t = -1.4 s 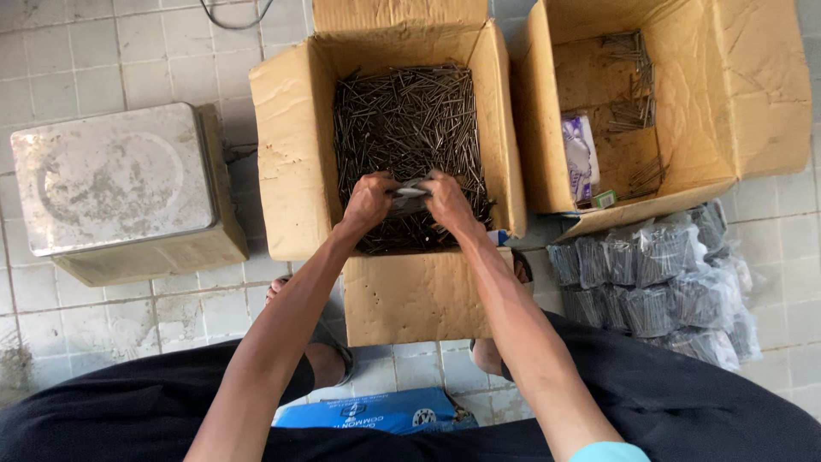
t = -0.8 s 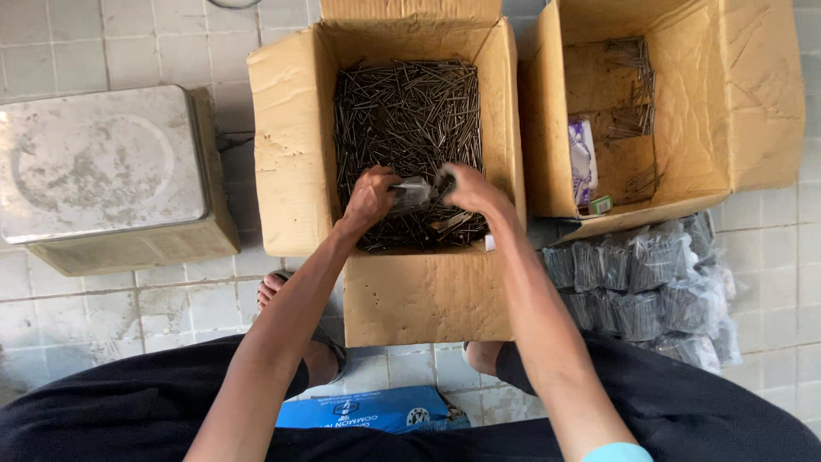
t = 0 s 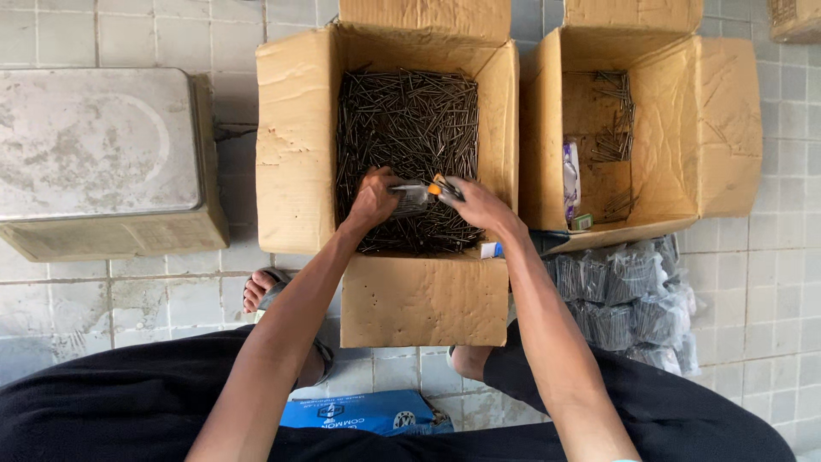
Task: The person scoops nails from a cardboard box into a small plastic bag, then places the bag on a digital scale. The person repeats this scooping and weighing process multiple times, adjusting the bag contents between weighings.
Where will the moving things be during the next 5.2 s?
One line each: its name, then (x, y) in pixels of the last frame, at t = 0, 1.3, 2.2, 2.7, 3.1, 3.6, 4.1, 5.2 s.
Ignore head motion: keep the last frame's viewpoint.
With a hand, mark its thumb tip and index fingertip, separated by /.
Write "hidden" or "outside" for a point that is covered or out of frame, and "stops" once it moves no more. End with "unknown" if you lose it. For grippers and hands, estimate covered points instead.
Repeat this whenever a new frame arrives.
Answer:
small orange and metal stapler: (444, 189) hidden hidden hidden hidden (430, 179) (442, 177) (405, 180)
right hand: (441, 204)/(444, 188) (430, 200)/(421, 180) (424, 202)/(416, 193) (423, 200)/(418, 201) (421, 204)/(421, 205) (430, 190)/(434, 181) (449, 163)/(444, 174) (416, 200)/(415, 188)

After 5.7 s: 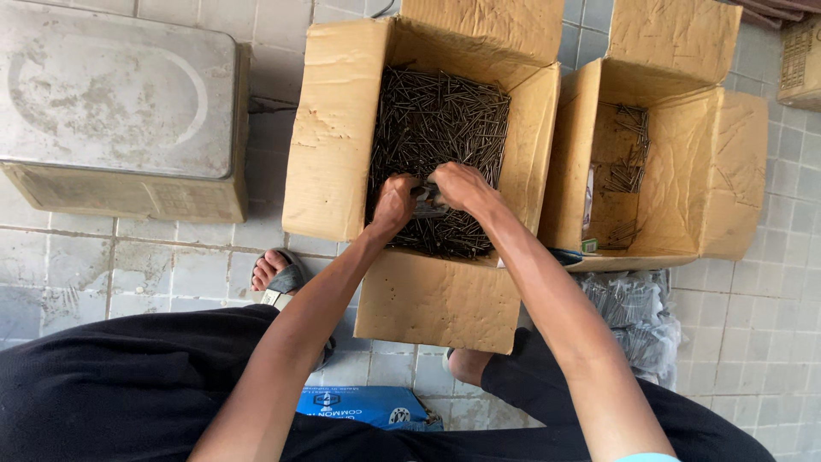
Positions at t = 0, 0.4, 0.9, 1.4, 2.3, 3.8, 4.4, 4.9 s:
small orange and metal stapler: hidden hidden hidden hidden hidden hidden (470, 208) (512, 224)
right hand: (440, 209)/(440, 198) (445, 199)/(438, 187) (443, 207)/(440, 199) (440, 209)/(438, 200) (441, 209)/(435, 194) (431, 202)/(431, 202) (469, 224)/(470, 217) (448, 216)/(443, 192)

